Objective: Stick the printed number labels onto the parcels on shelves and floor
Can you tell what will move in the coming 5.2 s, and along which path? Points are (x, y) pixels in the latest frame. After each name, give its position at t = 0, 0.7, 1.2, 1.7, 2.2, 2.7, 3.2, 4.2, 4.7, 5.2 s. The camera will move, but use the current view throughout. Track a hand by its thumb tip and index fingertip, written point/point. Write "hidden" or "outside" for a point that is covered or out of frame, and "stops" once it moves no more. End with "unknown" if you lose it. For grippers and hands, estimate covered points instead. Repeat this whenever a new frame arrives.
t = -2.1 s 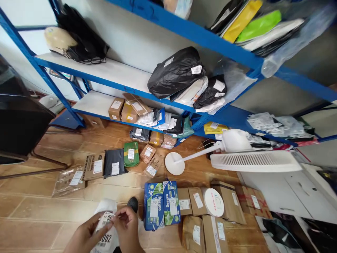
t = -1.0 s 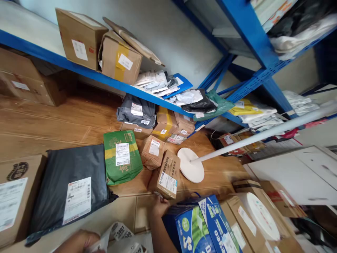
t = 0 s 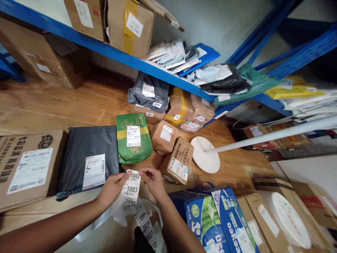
strip of number labels on white backing paper: (131, 195) (141, 198) (133, 203) (134, 195) (133, 190) (131, 218) (89, 236) (40, 237) (42, 236) (48, 236)
number label 5002: (134, 176) (152, 161) (160, 149) stops
number label 5003: (132, 190) (144, 183) (140, 182) (136, 181) (132, 172) (140, 164) hidden hidden hidden hidden
number label 5005: (130, 201) (142, 195) (139, 194) (135, 194) (134, 185) hidden hidden (51, 216) stops
left hand: (135, 173)/(133, 183) (140, 187)/(132, 197) (133, 216)/(121, 219) (131, 185)/(125, 197) (130, 171)/(131, 178) (117, 227)/(119, 227) outside (33, 212)/(50, 218) (37, 212)/(44, 218) unknown
right hand: (140, 172)/(138, 173) (157, 160)/(156, 160) (161, 146)/(161, 146) unknown

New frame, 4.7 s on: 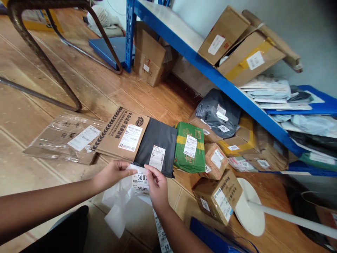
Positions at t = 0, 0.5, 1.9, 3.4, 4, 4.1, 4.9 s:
strip of number labels on white backing paper: (136, 190) (134, 191) (125, 206) (109, 192) (102, 193) (101, 191) (103, 186)
number label 5005: (141, 177) (137, 177) (157, 177) hidden hidden hidden hidden
number label 5006: (141, 190) (137, 190) hidden (112, 173) (122, 162) hidden hidden
number label 5007: hidden hidden hidden (111, 184) (105, 182) (105, 179) (106, 167)
right hand: (146, 170)/(144, 165) (141, 174)/(140, 170) (158, 174)/(159, 177) (118, 170)/(117, 170) (119, 159)/(120, 164) (115, 162)/(115, 163) (107, 169)/(107, 170)

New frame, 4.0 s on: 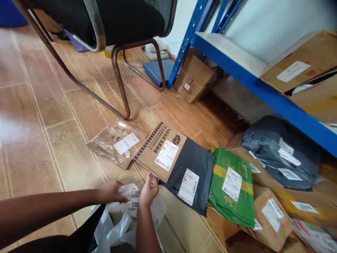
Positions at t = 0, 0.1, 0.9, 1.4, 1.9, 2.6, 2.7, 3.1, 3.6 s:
strip of number labels on white backing paper: (132, 204) (132, 202) (137, 198) (136, 201) (127, 203) (127, 205) (126, 205) (119, 206) (123, 205)
number label 5007: (135, 193) (137, 190) (141, 179) (142, 179) (136, 184) (102, 167) (107, 165) (110, 164) (108, 158)
left hand: (127, 201)/(122, 202) (130, 196)/(124, 198) (138, 172)/(141, 171) (139, 173)/(137, 180) (134, 181)/(132, 181) (112, 165)/(109, 169) (113, 163)/(112, 166) (115, 164)/(112, 160) (111, 163)/(108, 156)
right hand: (151, 173)/(150, 177) (147, 174)/(146, 175) (142, 181)/(140, 181) (145, 180)/(142, 180) (135, 184)/(135, 189) (129, 186)/(135, 197) (129, 187)/(135, 197) (123, 187)/(130, 197) (126, 186)/(133, 196)

